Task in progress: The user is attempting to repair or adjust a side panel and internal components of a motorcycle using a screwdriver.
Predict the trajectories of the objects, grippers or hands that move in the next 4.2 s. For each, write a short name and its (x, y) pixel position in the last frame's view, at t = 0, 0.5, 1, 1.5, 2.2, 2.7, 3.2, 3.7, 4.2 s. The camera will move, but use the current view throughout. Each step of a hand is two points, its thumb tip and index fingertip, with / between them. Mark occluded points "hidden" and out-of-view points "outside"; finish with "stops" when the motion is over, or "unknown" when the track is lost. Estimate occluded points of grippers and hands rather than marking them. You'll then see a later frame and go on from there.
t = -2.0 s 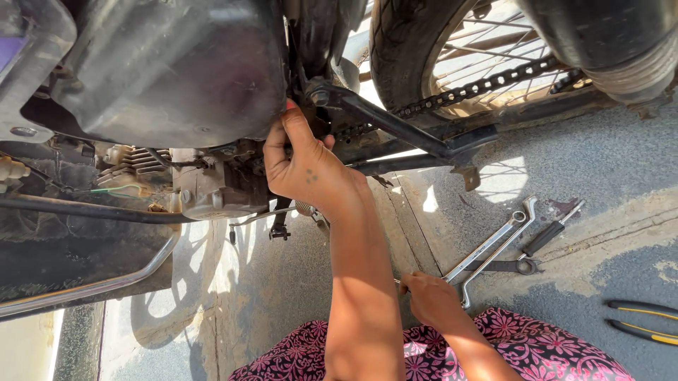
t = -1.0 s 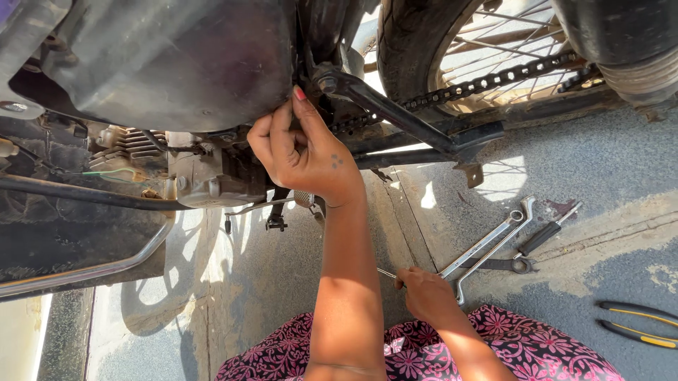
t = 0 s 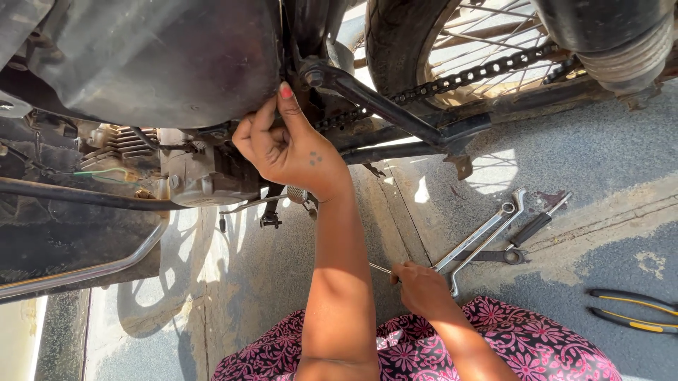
green-handled screwdriver: (390, 272) (394, 276) hidden hidden (407, 283) (396, 278) stops
small metal screw: hidden hidden hidden hidden hidden (249, 137) (131, 145) hidden hidden
left hand: (284, 93)/(282, 95) (271, 102)/(261, 126) (284, 96)/(297, 99) (270, 71)/(289, 76) (276, 93)/(296, 102) (250, 148)/(260, 143) (130, 157)/(138, 149) (64, 96)/(72, 108) (71, 88)/(92, 117)
right hand: (410, 283)/(397, 281) (409, 286)/(400, 284) (404, 303)/(405, 274) (423, 307)/(424, 288) (408, 287)/(404, 277) (407, 288)/(401, 284) stops

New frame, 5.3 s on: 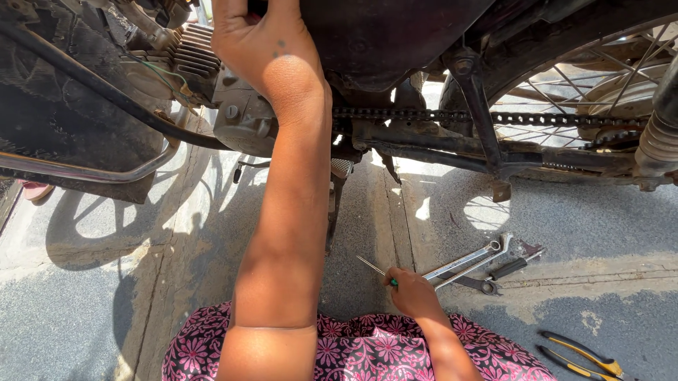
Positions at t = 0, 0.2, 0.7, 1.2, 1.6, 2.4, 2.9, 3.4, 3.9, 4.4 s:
green-handled screwdriver: (386, 275) (386, 275) (387, 275) (388, 277) (387, 280) (393, 280) (428, 212) (268, 32) (262, 32) (232, 30)
left hand: outside outside/(281, 6) outside/(269, 9) outside outside (329, 63)/(261, 28) (286, 30)/(158, 21) (279, 32)/(166, 9) (280, 33)/(169, 7) (275, 25)/(164, 3)
right hand: (394, 286)/(389, 282) (394, 286)/(389, 282) (396, 287)/(390, 283) (391, 289)/(393, 273) (391, 292)/(392, 280) (398, 293)/(398, 279) (431, 247)/(450, 211) (297, 74)/(261, 33) (290, 65)/(254, 30) (256, 67)/(228, 24)

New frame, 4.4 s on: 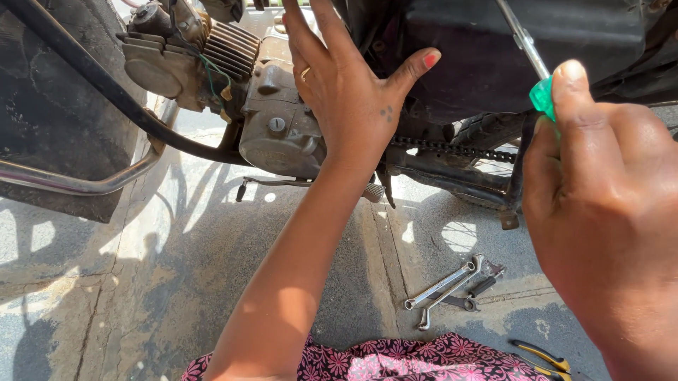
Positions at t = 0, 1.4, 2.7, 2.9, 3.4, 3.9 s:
green-handled screwdriver: (542, 80) (491, 52) (497, 83) (484, 94) (471, 93) (464, 103)
left hand: (437, 59)/outside (488, 30)/(493, 78) (512, 37)/(526, 48) (519, 44)/(534, 69) (473, 73)/(512, 82) (496, 82)/(499, 87)
right hand: (553, 122)/(566, 79) (508, 64)/(515, 22) (472, 177)/(547, 154) (487, 229)/(508, 189) (467, 203)/(549, 222) (473, 226)/(468, 209)

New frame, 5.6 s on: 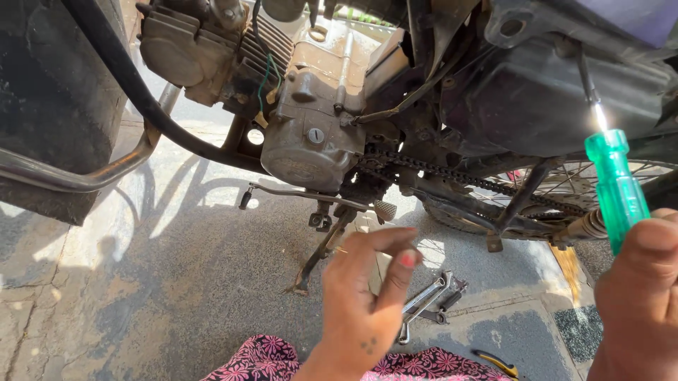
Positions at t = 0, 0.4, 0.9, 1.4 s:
green-handled screwdriver: (606, 146) (585, 169) (584, 167) (601, 167)
left hand: (414, 252)/(413, 228) (546, 216)/(567, 187) (575, 188)/(541, 163) (491, 260)/(495, 247)
right hand: (644, 240)/(628, 272) (602, 244)/(626, 290) (583, 285)/(606, 271) (586, 279)/(635, 264)

